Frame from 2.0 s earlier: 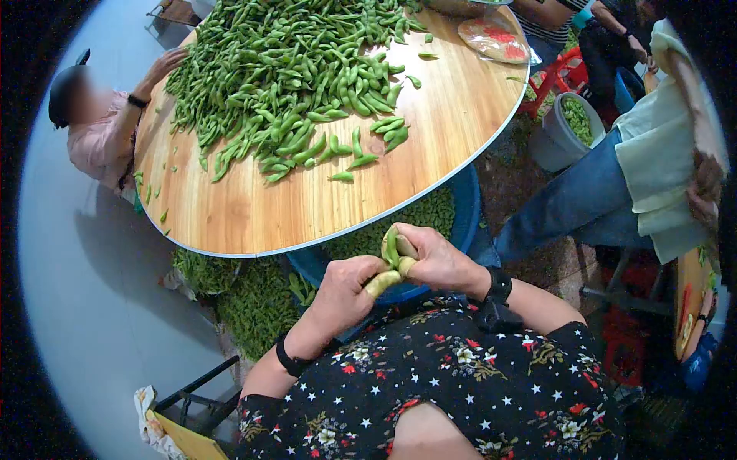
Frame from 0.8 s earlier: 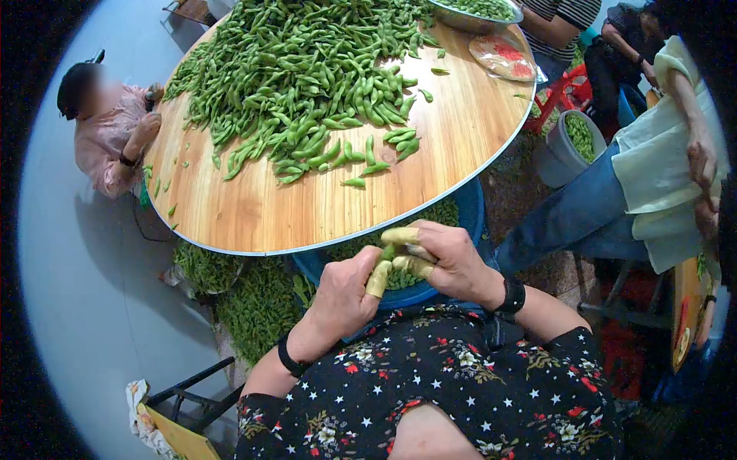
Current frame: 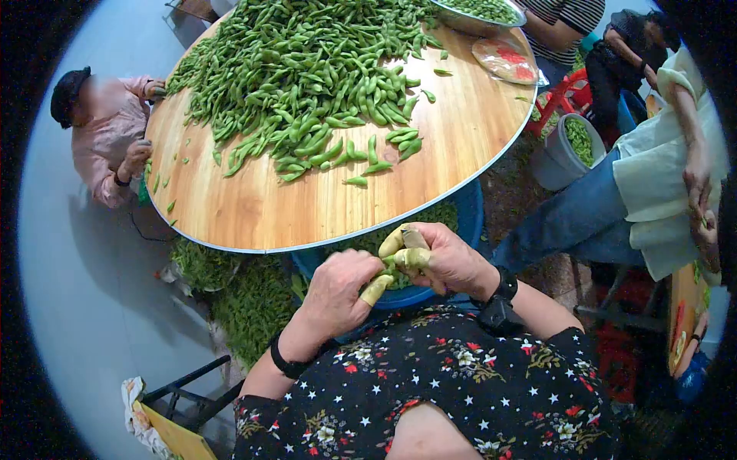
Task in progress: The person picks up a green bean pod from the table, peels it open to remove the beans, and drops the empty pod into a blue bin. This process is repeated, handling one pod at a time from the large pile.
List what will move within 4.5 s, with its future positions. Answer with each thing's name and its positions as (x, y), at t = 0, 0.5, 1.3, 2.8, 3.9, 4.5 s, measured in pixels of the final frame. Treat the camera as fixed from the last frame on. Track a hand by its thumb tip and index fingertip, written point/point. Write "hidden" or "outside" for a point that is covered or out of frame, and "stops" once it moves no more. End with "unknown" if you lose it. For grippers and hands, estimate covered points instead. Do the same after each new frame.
green bean pod: (351, 149) (351, 149) (351, 149) hidden (379, 200) (386, 230)
small knife with wooden handle: (415, 240) (417, 247) (403, 254) (413, 234) (402, 223) (423, 266)
left hand: (390, 286)/(384, 273) (391, 281)/(386, 272) (313, 152)/(312, 144) (353, 156)/(348, 150) (371, 217)/(378, 184) (377, 247)/(375, 213)
right hand: (396, 258)/(388, 259) (399, 270)/(398, 262) (404, 249)/(393, 258) (413, 241)/(396, 234) (395, 219)/(376, 203) (396, 234)/(383, 238)

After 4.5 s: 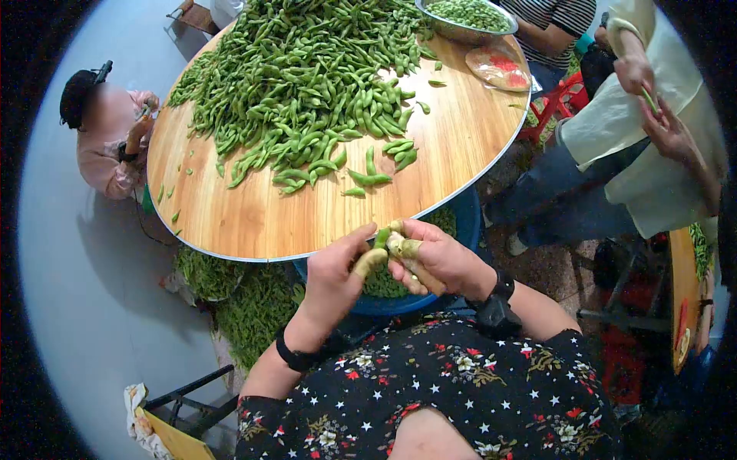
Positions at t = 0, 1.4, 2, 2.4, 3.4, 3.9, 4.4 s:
green bean pod: (382, 238) (378, 245) (385, 242) (391, 251) hidden hidden hidden
green bean pod: (370, 160) (370, 160) (370, 160) (370, 160) (371, 155) (384, 228) (387, 251)
small knife with wooden handle: (419, 271) (413, 257) (419, 234) (417, 241) (418, 237) (405, 244) (412, 254)
left hand: (375, 254)/(372, 222) (384, 257)/(384, 241) (377, 251)/(384, 236) (379, 257)/(384, 244) (363, 160)/(369, 150) (372, 239)/(375, 226) (374, 261)/(381, 247)
right hand: (392, 241)/(380, 246) (391, 238)/(389, 243) (400, 241)/(399, 236) (395, 251)/(393, 242) (417, 241)/(409, 235) (409, 238)/(392, 220) (403, 257)/(393, 243)

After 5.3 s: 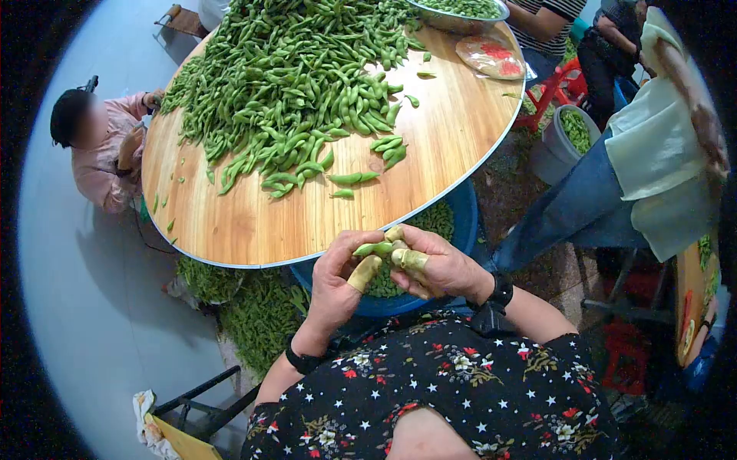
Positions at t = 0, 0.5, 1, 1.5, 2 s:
green bean pod: (373, 248) (367, 253) (377, 278) (386, 279) (374, 261)
left hand: (377, 259)/(377, 242) (373, 259)/(377, 246) (383, 279)/(389, 262) (388, 280)/(395, 260) (363, 272)/(368, 261)
right hand: (392, 250)/(380, 252) (394, 250)/(384, 260) (390, 261)/(383, 271) (388, 263)/(383, 264) (398, 266)/(388, 251)

